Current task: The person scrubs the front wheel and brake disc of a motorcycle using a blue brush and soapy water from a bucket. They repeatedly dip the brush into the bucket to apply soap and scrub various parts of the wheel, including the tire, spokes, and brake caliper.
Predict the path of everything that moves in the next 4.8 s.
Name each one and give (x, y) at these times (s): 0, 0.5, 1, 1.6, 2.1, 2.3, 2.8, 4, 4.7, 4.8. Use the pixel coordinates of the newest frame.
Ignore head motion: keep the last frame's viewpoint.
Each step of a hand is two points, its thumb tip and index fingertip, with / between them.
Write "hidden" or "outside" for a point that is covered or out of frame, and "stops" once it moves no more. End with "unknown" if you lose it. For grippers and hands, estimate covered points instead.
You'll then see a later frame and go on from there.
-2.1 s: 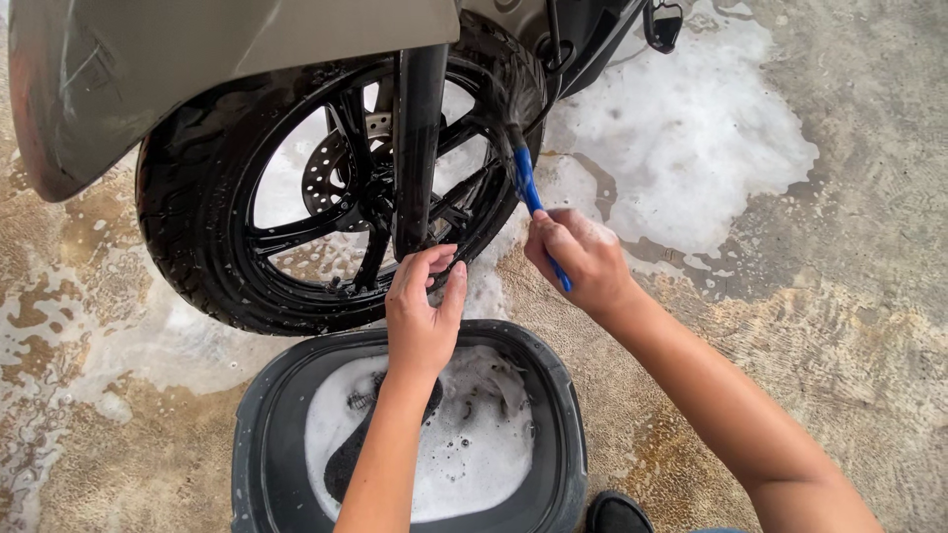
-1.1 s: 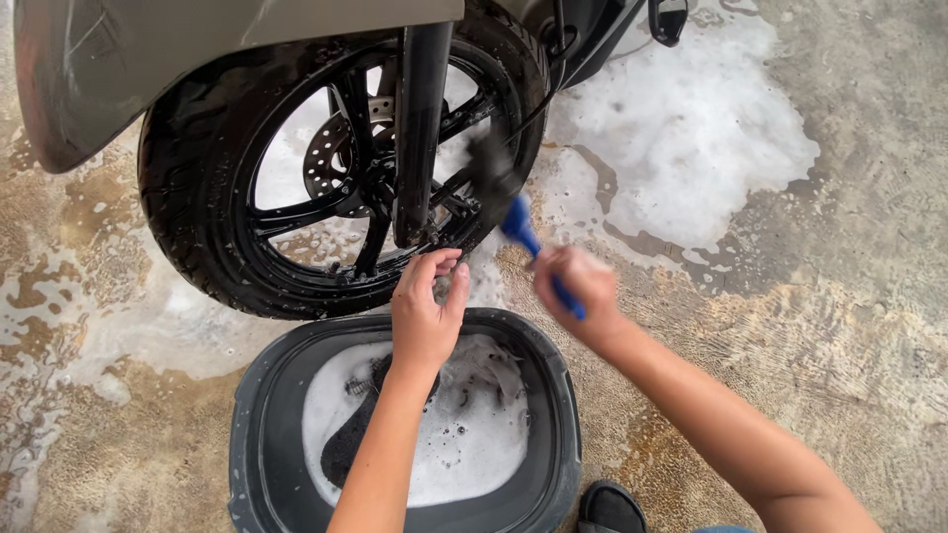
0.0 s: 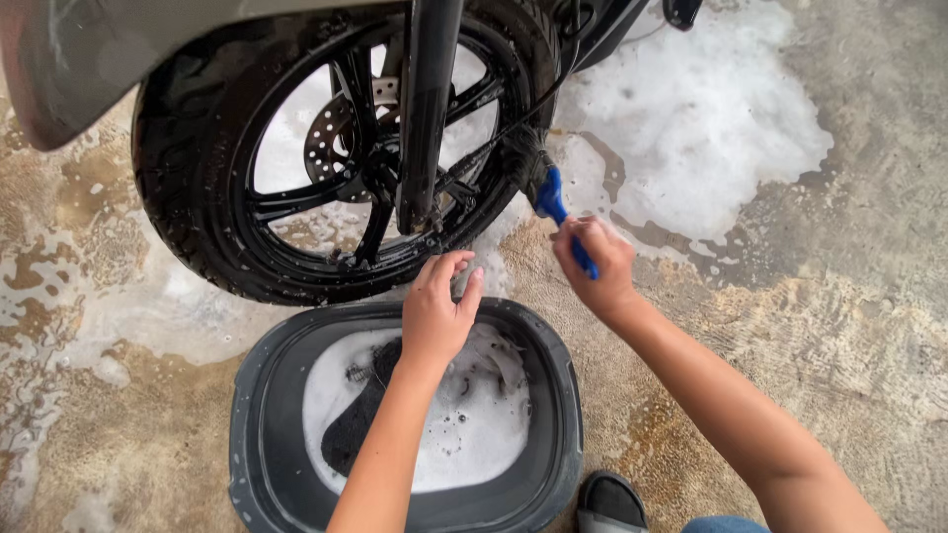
blue-handled paintbrush: (551, 195) (511, 222) (504, 250) (469, 252) (513, 237) (441, 263) (518, 195) (543, 181) (352, 279) (359, 240)
left hand: (477, 275)/(468, 260) (476, 273)/(468, 254) (475, 269)/(466, 254) (479, 273)/(470, 260) (468, 281)/(460, 267) (457, 278)/(454, 264) (490, 259)/(480, 241) (486, 273)/(480, 258) (371, 318)/(367, 320) (364, 322)/(361, 322)
right hand: (558, 234)/(569, 239) (523, 257)/(532, 255) (516, 288)/(518, 280) (506, 298)/(509, 288) (527, 266)/(538, 264) (479, 295)/(482, 288) (528, 238)/(536, 241) (550, 223)/(558, 229) (390, 304)/(402, 304) (406, 275)/(420, 284)

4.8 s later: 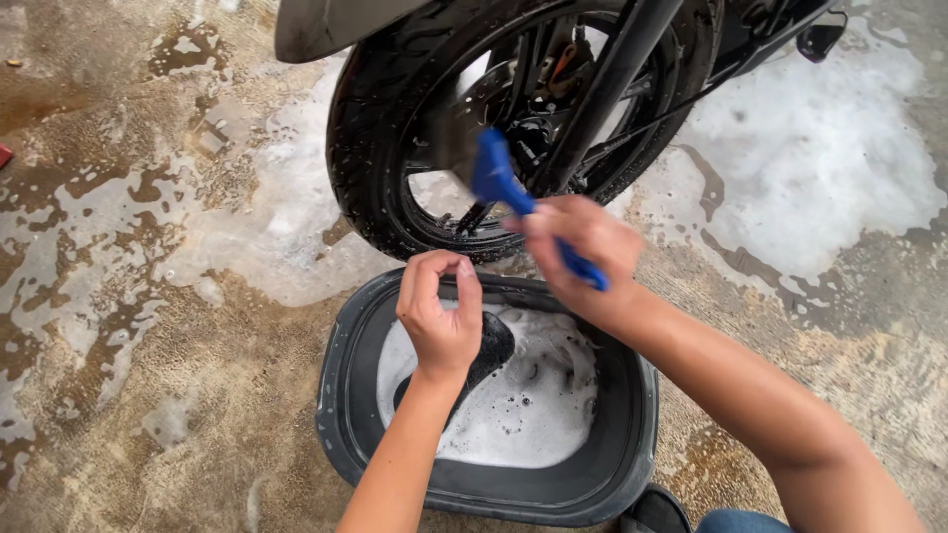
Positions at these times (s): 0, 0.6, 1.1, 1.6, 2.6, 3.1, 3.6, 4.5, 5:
blue-handled paintbrush: (496, 175) (493, 194) (436, 264) (504, 187) (484, 319) (529, 344) (513, 345) (402, 240) (463, 224)
left hand: (464, 264)/(460, 264) (472, 297)/(466, 299) (479, 312)/(473, 299) (483, 312)/(479, 307) (477, 257)/(472, 257) (483, 265)/(479, 266) (498, 275)/(493, 273) (399, 258)/(400, 264) (450, 260)/(448, 254)
right hand: (535, 221)/(551, 233) (523, 263)/(538, 273) (490, 321)/(485, 301) (533, 258)/(549, 269) (494, 329)/(505, 320) (529, 314)/(540, 332) (510, 323)/(520, 327) (429, 279)/(428, 264) (464, 266)/(468, 254)

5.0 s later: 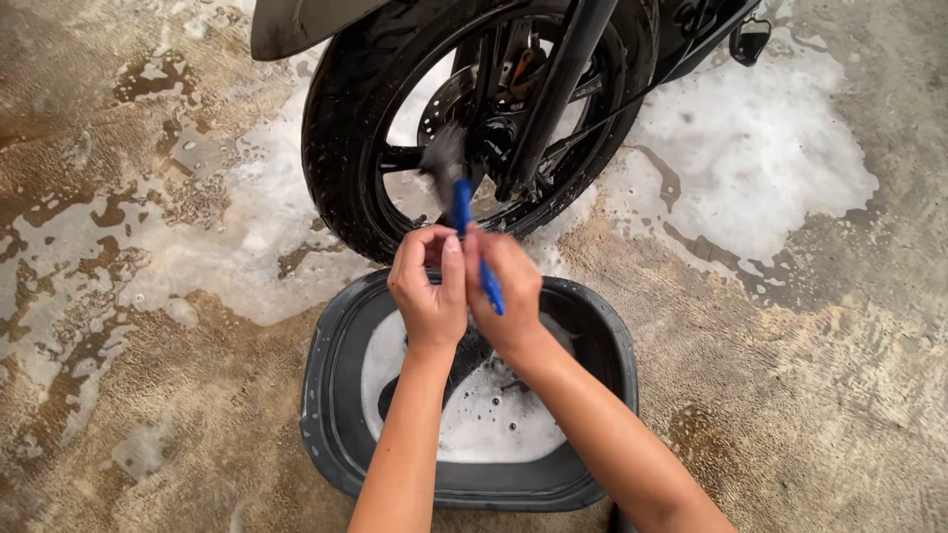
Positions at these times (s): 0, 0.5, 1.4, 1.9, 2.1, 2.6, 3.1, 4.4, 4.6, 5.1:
blue-handled paintbrush: (461, 201) (463, 214) (555, 213) (585, 173) (583, 177) (582, 186) (564, 309) (590, 158) (669, 108) (659, 124)
left hand: (453, 235)/(449, 231) (472, 235)/(467, 234) (530, 236)/(524, 235) (575, 221)/(565, 216) (568, 225)/(559, 220) (555, 235)/(546, 232) (545, 247)/(536, 247) (586, 204)/(575, 192) (589, 198)/(578, 187) (619, 202)/(609, 186)
right hand: (465, 240)/(468, 228) (455, 272)/(458, 248) (554, 235)/(560, 236) (590, 183)/(595, 195) (594, 188)/(595, 203) (603, 187)/(604, 198) (546, 293)/(550, 286) (591, 182)/(597, 179) (666, 137)/(670, 143) (661, 154)/(664, 160)

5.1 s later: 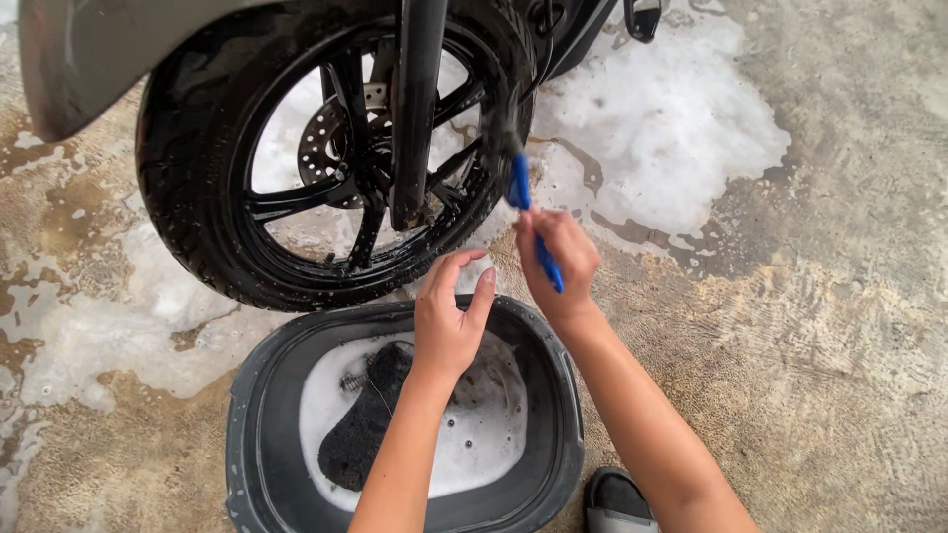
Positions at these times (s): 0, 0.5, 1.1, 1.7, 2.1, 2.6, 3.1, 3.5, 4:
blue-handled paintbrush: (518, 182) (545, 126) (519, 149) (562, 166) (436, 263) (273, 188) (297, 197) (301, 259) (340, 243)
left hand: (490, 271)/(481, 253) (495, 291)/(487, 269) (524, 265)/(513, 240) (486, 283)/(473, 255) (380, 313)/(373, 285) (284, 319)/(290, 298) (286, 313)/(294, 299) (299, 317)/(306, 305) (332, 320)/(334, 309)
right hand: (527, 213)/(531, 219) (552, 149)/(556, 164) (538, 199)/(544, 203) (588, 183)/(590, 194) (447, 337)/(468, 340) (272, 259)/(272, 255) (289, 258)/(291, 259) (303, 318)/(303, 319) (342, 292)/(347, 297)

